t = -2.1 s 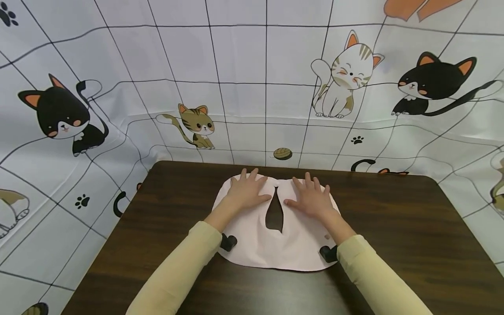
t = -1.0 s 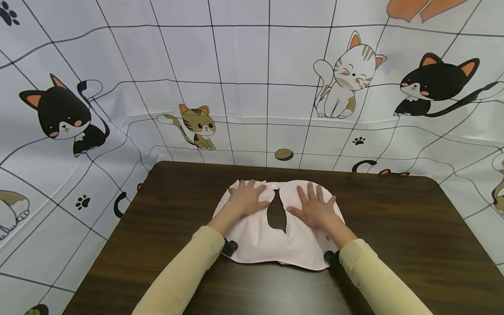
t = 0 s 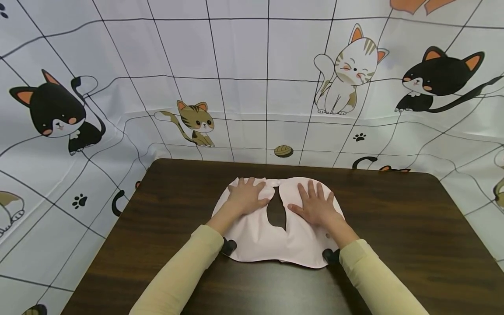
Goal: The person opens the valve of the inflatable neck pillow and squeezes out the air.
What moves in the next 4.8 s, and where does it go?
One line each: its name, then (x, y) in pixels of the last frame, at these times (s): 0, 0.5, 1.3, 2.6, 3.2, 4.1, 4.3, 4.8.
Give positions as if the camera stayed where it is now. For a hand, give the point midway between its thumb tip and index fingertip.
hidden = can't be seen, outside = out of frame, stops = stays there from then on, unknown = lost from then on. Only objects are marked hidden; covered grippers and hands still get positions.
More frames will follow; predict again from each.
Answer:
left hand: (265, 191) (261, 185) (259, 198) (262, 219) unknown

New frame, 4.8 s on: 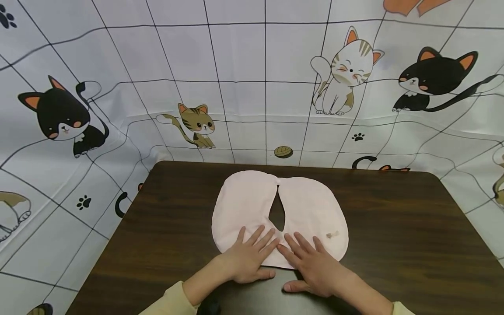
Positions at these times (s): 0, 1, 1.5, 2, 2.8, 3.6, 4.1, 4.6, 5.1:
left hand: (275, 255) (269, 194) (269, 185) (269, 187) (268, 189) (267, 187) (255, 182) (259, 194) (261, 194)
right hand: (276, 263) (281, 197) (280, 187) (280, 189) unknown

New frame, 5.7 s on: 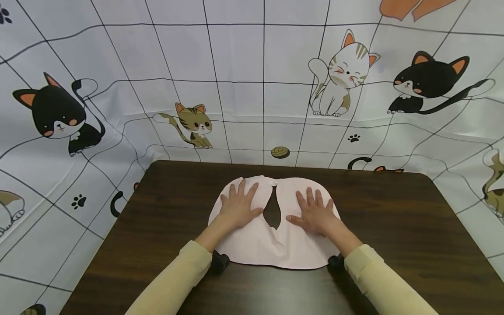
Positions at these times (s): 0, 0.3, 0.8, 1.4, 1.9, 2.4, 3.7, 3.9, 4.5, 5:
left hand: (257, 195) (256, 196) (256, 197) (257, 210) (257, 216) (259, 219) (251, 236) stops
right hand: (290, 203) (292, 202) (298, 203) (293, 218) (292, 223) (291, 224) (301, 238) stops

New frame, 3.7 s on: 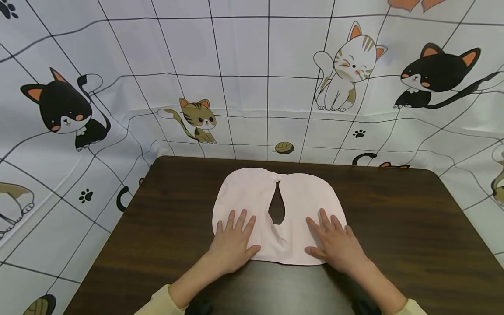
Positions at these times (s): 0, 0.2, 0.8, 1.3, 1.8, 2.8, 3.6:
left hand: (255, 231) (253, 234) (252, 235) (252, 234) (237, 205) (214, 196) (219, 202)
right hand: (304, 233) (304, 234) (304, 235) (304, 233) (306, 212) (328, 203) (339, 203)

